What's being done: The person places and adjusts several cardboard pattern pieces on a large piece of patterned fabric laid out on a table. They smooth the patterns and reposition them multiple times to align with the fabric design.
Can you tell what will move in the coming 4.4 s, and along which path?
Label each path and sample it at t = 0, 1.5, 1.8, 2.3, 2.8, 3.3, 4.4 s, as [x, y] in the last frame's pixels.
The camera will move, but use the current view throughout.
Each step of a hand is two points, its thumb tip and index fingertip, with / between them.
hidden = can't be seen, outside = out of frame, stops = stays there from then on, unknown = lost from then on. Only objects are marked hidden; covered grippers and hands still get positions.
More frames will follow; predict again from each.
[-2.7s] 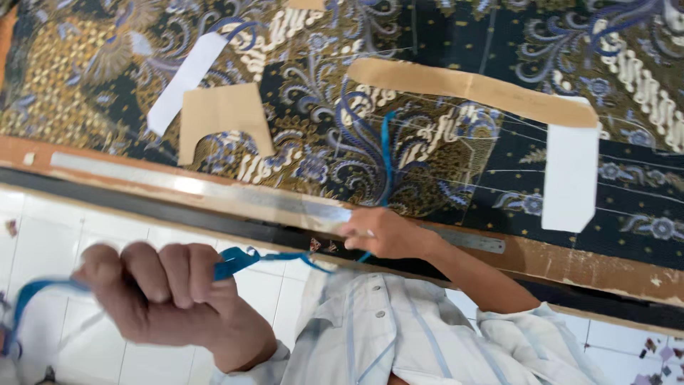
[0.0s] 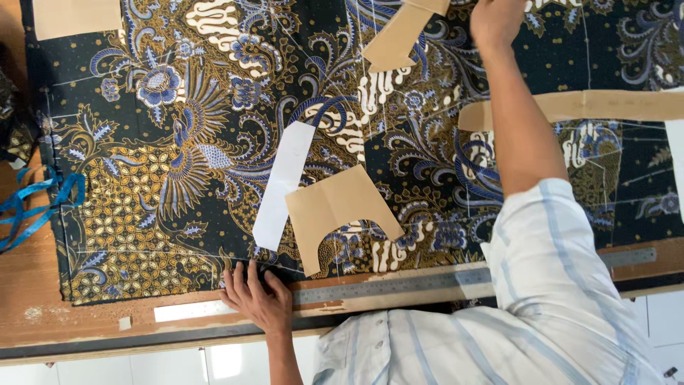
long curved cardboard pattern strip: [582, 105] [596, 120] [594, 119] [497, 181] [202, 335] [316, 174] [333, 95]
small white chalk: hidden hidden hidden hidden [374, 269] [385, 185] [369, 111]
left hand: [265, 270]/[252, 261] [266, 292]/[253, 284] [267, 294]/[255, 286] [323, 274]/[312, 259] [275, 271]/[276, 262] [172, 119]/[157, 84] [274, 289]/[264, 279]
right hand: [480, 2]/[482, 7] [508, 132]/[507, 92] [515, 127]/[514, 100] [456, 161]/[453, 161] [374, 292]/[370, 257] [362, 184]/[357, 166] [358, 116]/[357, 105]

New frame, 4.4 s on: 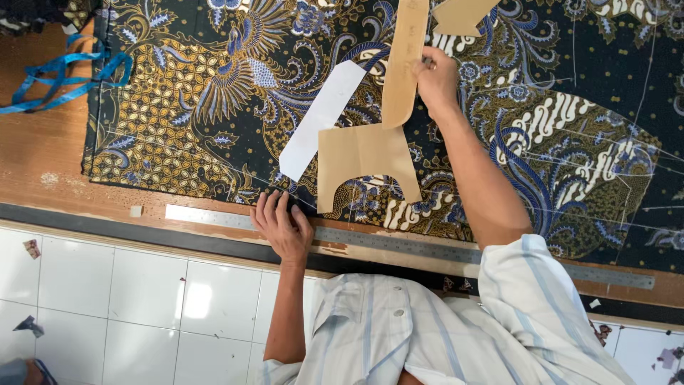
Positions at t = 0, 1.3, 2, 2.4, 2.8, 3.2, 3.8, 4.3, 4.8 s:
long curved cardboard pattern strip: [411, 16] [666, 191] [678, 219] [678, 219] [678, 219] [678, 219] outside outside outside
U-notched cardboard pattern piece: [363, 153] [388, 159] [438, 133] [443, 134] [453, 130] [444, 129] [578, 159] [680, 198] hidden
small white chalk: [426, 62] hidden hidden hidden hidden hidden hidden hidden outside
left hand: [292, 205]/[285, 193] [314, 181]/[298, 170] [378, 140]/[368, 130] [384, 143]/[366, 129] [425, 184]/[412, 150] [430, 180]/[419, 147] [483, 195]/[492, 176] [682, 216]/[680, 216] outside
right hand: [415, 64]/[416, 53] outside [485, 177]/[484, 170] [448, 189]/[454, 174] [445, 198]/[457, 176] [443, 197]/[453, 175] [600, 220]/[604, 227] outside outside

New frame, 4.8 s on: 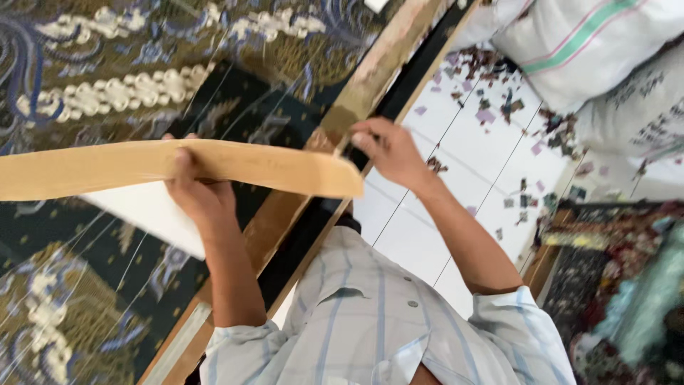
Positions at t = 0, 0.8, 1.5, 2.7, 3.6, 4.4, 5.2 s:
long curved cardboard pattern strip: [160, 160] outside outside outside outside outside outside
left hand: [177, 153]/[165, 135] outside outside outside outside outside outside
right hand: [360, 137]/[357, 132] outside outside outside outside outside outside

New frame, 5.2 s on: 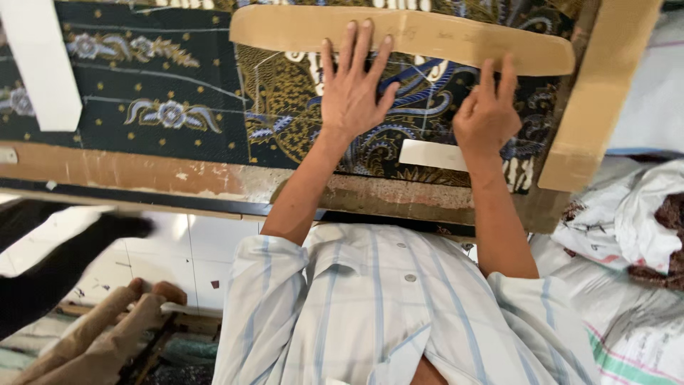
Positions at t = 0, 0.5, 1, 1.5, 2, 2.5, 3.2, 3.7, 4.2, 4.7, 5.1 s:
long curved cardboard pattern strip: [402, 32] [411, 33] [418, 29] [389, 30] [375, 20] [373, 15] [370, 15] [372, 14] [371, 11] [384, 7] [394, 5]
left hand: [395, 81]/[389, 35] [339, 60]/[311, 25] [324, 50]/[306, 24] [330, 63]/[328, 28] [347, 65]/[336, 14] [347, 60]/[335, 10] [374, 69]/[366, 18] [365, 63]/[367, 18] [371, 64]/[372, 18] [373, 62]/[369, 17] [326, 68]/[312, 28]
right hand: [485, 85]/[492, 60] [485, 87]/[492, 65] [490, 86]/[500, 65] [550, 64]/[569, 46] [544, 57]/[554, 67] unknown

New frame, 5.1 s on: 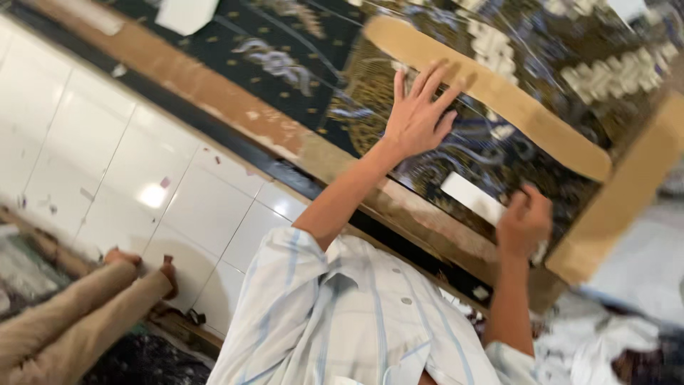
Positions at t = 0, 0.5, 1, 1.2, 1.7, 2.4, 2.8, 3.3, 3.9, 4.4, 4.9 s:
long curved cardboard pattern strip: [494, 92] [483, 108] stops
U-notched cardboard pattern piece: hidden hidden outside outside outside [471, 132] [560, 187] [558, 181] [596, 203] [354, 132] outside
small white chalk: hidden [411, 159] hidden hidden hidden hidden hidden hidden [633, 265] [434, 217] [388, 209]
left hand: [450, 105]/[461, 72] outside outside outside outside [391, 153]/[399, 156] [465, 187]/[469, 174] [416, 193]/[418, 186] [425, 198]/[430, 189] [334, 136]/[334, 136] [155, 10]/outside
right hand: [526, 190]/[529, 185] [412, 135]/[417, 134] [320, 90]/[327, 86] [308, 78]/[315, 74] [311, 59]/[317, 52] [469, 203]/[471, 189] [570, 231]/[577, 228] [575, 219]/[580, 221] [608, 244]/[610, 245] [418, 203]/[414, 195] [379, 196]/[377, 191]

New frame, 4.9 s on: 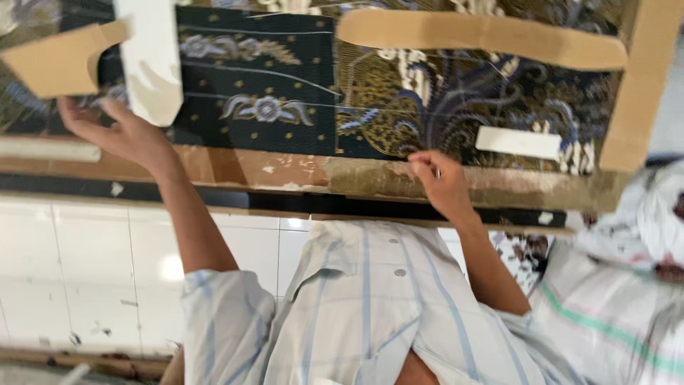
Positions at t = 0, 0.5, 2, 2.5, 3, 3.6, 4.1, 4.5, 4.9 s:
long curved cardboard pattern strip: [486, 33] [464, 22] [453, 40] [461, 38] [442, 39] [435, 63] [458, 40] [478, 32] [488, 42]
U-notched cardboard pattern piece: [59, 62] hidden hidden hidden hidden hidden [118, 58] stops
small white chalk: [436, 171] [553, 88] hidden hidden hidden hidden hidden hidden hidden
left hand: [107, 99]/[66, 102] [393, 74]/[375, 37] [325, 25]/[317, 32] [323, 27]/[319, 24] [303, 28]/[301, 26] [300, 19]/[297, 21] [323, 24]/[315, 29] [330, 26]/[322, 33] [316, 16]/[314, 22]
right hand: [420, 164]/[415, 159] [540, 75]/[537, 70] [564, 41]/[576, 19] unknown

